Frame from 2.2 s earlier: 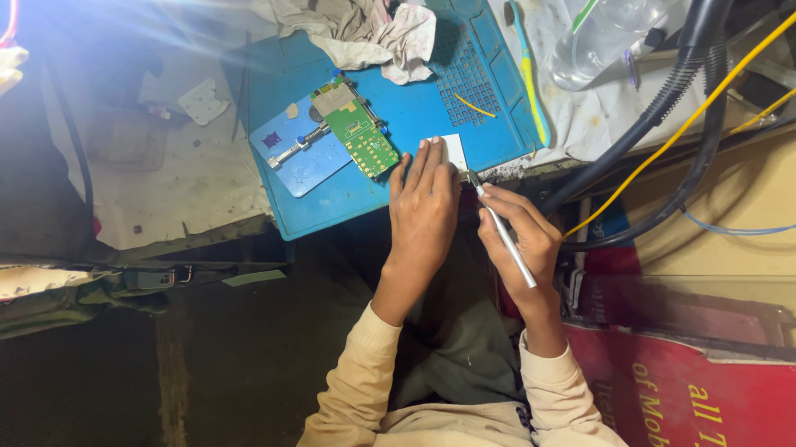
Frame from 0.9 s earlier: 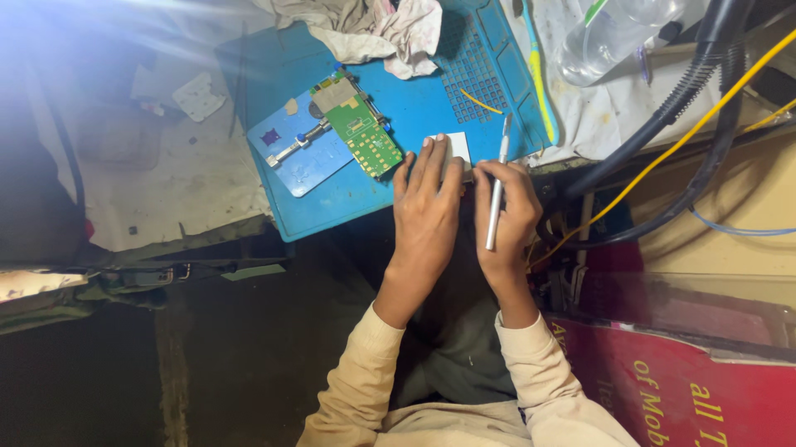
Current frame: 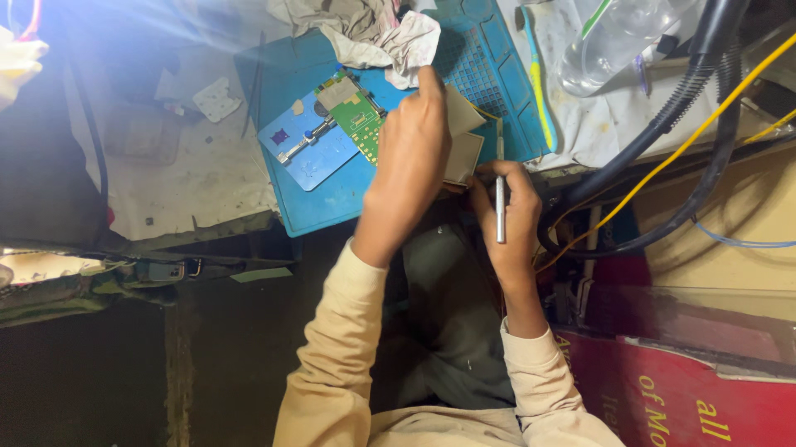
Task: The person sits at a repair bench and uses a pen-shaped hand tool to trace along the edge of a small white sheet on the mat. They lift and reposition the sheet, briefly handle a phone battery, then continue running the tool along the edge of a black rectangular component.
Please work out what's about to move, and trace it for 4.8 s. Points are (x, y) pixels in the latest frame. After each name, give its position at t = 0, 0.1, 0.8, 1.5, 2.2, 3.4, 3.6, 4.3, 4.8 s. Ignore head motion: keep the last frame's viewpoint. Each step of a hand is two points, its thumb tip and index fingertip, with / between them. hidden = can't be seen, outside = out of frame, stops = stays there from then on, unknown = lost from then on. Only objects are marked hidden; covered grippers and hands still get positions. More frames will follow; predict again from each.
silver craft knife: (500, 189) (497, 186) (482, 169) (517, 232) (503, 190) (559, 321) (522, 336) (504, 336) (509, 332)
small LCD screen with orange flex cable: (461, 160) (461, 160) (461, 160) (461, 160) (461, 160) (455, 193) (464, 214) (454, 220) (457, 221)
small white sheet: (460, 113) (462, 110) (385, 93) (446, 228) (251, 179) stops
thin white rectangular plastic frame: (461, 160) (461, 160) (461, 160) (461, 160) (461, 160) (455, 191) (464, 212) (454, 219) (457, 220)
left hand: (432, 115)/(429, 89) (434, 102)/(428, 73) (354, 73)/(363, 74) (430, 216)/(419, 152) (263, 169)/(229, 156) (401, 174)/(451, 142) (405, 191)/(469, 160) (395, 198)/(466, 183) (394, 200)/(463, 187)
right hand: (472, 180)/(481, 170) (470, 178)/(481, 165) (470, 161)/(470, 148) (496, 208)/(485, 212) (487, 182)/(483, 168) (539, 345)/(575, 308) (505, 336)/(530, 312) (485, 323)/(497, 313) (489, 326)/(506, 315)

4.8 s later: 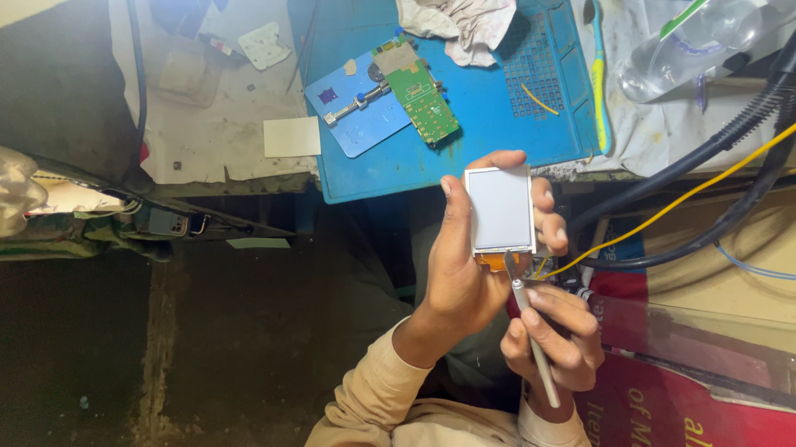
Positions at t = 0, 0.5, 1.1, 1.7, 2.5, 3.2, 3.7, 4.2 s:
silver craft knife: (532, 330) (559, 291) (570, 278) (591, 257) (635, 234) (645, 210) (646, 202) (643, 192)
small LCD screen with orange flex cable: (500, 211) (501, 223) (508, 219) (508, 211) (515, 209) (462, 177) (471, 180) (474, 179)
clear plastic sheet: hidden hidden hidden (537, 211) (574, 210) (620, 182) (601, 170) (602, 169)
thin white rectangular plastic frame: (500, 210) (501, 222) (511, 219) (513, 211) (519, 211) (464, 176) (472, 180) (477, 179)
left hand: (439, 181)/(514, 177) (457, 187)/(531, 177) (460, 184)/(533, 172) (473, 191)/(527, 152) (491, 205)/(537, 168) (418, 158)/(470, 119) (431, 158)/(484, 126) (440, 153)/(489, 121)
right hand: (512, 322)/(531, 313) (523, 276)/(530, 281) (519, 265)/(547, 267) (550, 250)/(576, 234) (592, 214)/(612, 206) (625, 189)/(607, 182) (620, 177)/(632, 136) (611, 170)/(611, 139)

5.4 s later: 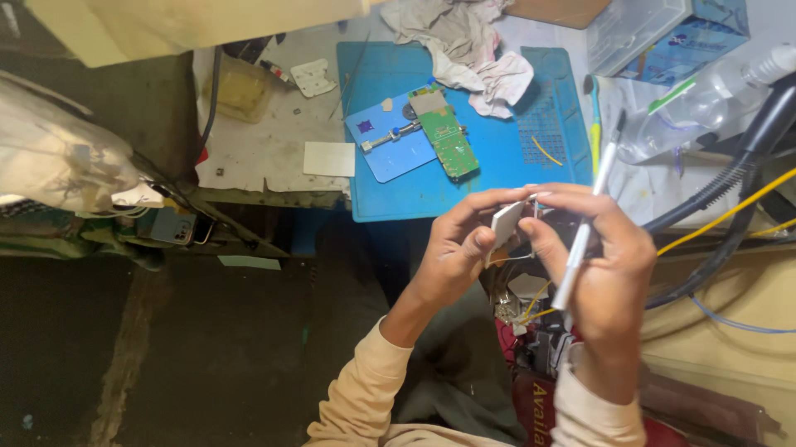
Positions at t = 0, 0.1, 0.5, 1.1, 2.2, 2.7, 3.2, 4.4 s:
silver craft knife: (590, 214) (599, 217) (635, 247) (685, 317) (627, 279) (557, 114) (395, 101) (664, 399)
small LCD screen with orange flex cable: (504, 228) (512, 232) (533, 245) (510, 231) (515, 251) (474, 222) (429, 276) (537, 278)
thin white rectangular plastic frame: (516, 230) (528, 234) (561, 242) (581, 281) (529, 217) (460, 115) (347, 137) (338, 143)
left hand: (481, 234)/(515, 196) (493, 244)/(523, 204) (523, 268)/(535, 218) (516, 239)/(508, 197) (505, 231)/(528, 217) (470, 185)/(502, 188) (367, 239)/(454, 231) (553, 349)/(533, 210)
right hand: (524, 221)/(543, 198) (535, 220)/(556, 202) (567, 235)/(590, 235) (617, 286)/(650, 290) (562, 247)/(595, 261) (509, 114)/(523, 107) (369, 117)/(376, 97) (535, 339)/(559, 351)

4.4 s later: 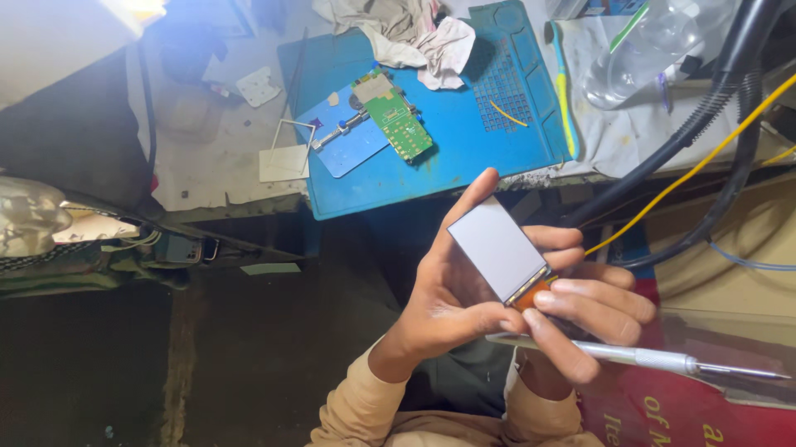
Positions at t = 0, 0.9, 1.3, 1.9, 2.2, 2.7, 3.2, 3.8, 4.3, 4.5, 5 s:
silver craft knife: (641, 358) (552, 249) (541, 247) (538, 246) (537, 246) (553, 237) (533, 233) (541, 243) stops
small LCD screen with orange flex cable: (499, 250) (479, 168) stops
left hand: (517, 320)/(485, 180) (479, 199)/(472, 184) (481, 201)/(472, 186) (479, 199)/(472, 185) (479, 201)/(474, 185) (480, 199)/(472, 182) stops
right hand: (507, 311)/(532, 320) (543, 237)/(538, 219) (529, 227)/(529, 215) (528, 230)/(528, 216) (526, 232)/(527, 215) (545, 225)/(538, 211) (523, 223)/(519, 209) (522, 229)/(528, 220) stops

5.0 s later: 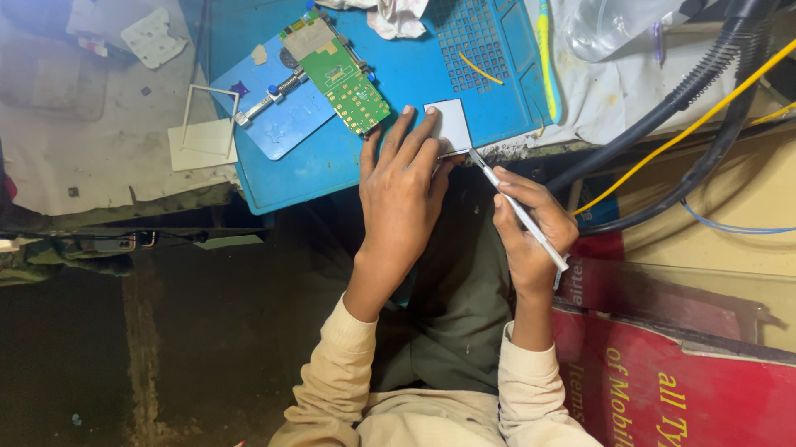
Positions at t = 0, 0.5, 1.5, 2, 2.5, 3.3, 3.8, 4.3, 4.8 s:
silver craft knife: (517, 209) (521, 203) (503, 200) (513, 202) (504, 202) (486, 209) (481, 211) (502, 202) (519, 165)
left hand: (450, 162)/(441, 149) (450, 161)/(440, 146) (452, 162)/(444, 148) (460, 157)/(448, 144) (454, 157)/(436, 109) (449, 160)/(437, 107) (446, 159)/(439, 107) (456, 156)/(440, 107) (461, 143)/(444, 107)
right hand: (498, 194)/(502, 184) (500, 194)/(505, 185) (483, 180)/(486, 167) (493, 187)/(496, 175) (483, 186)/(485, 171) (472, 194)/(474, 180) (463, 192)/(468, 180) (485, 183)/(491, 170) (503, 148)/(509, 132)

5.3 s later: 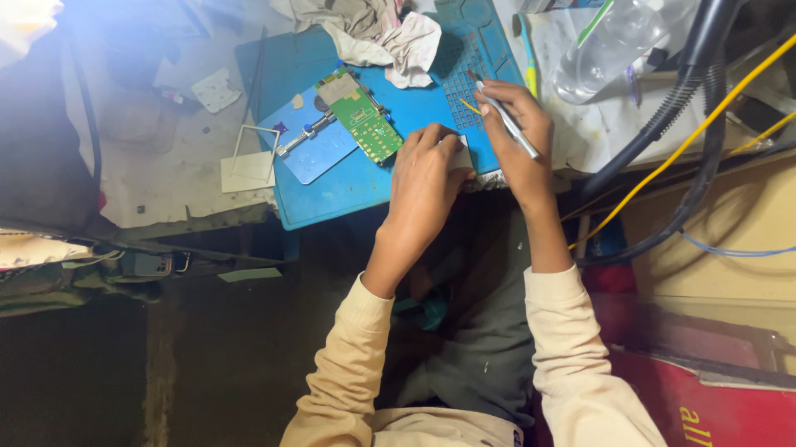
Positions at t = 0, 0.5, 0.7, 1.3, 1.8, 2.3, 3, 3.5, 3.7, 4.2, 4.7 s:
silver craft knife: (505, 115) (509, 121) (522, 157) (516, 237) (515, 240) (523, 239) (522, 215) (514, 221) (514, 212) (514, 198) (529, 172)
left hand: (466, 175)/(458, 149) (456, 152)/(460, 123) (467, 168)/(459, 122) (461, 192)/(464, 138) (462, 192)/(466, 139) (466, 192)/(469, 139) (472, 185)/(467, 147) (466, 162)/(465, 146) (468, 170)/(465, 148) (471, 180)/(466, 129) (447, 161)/(464, 137)
right hand: (484, 107)/(483, 87) (492, 109)/(492, 91) (511, 147)/(517, 128) (501, 228)/(505, 219) (501, 229)/(504, 220) (508, 231)/(512, 221) (512, 211)/(509, 200) (506, 223)/(510, 206) (502, 208)/(506, 191) (500, 190)/(503, 176) (518, 179)/(515, 161)

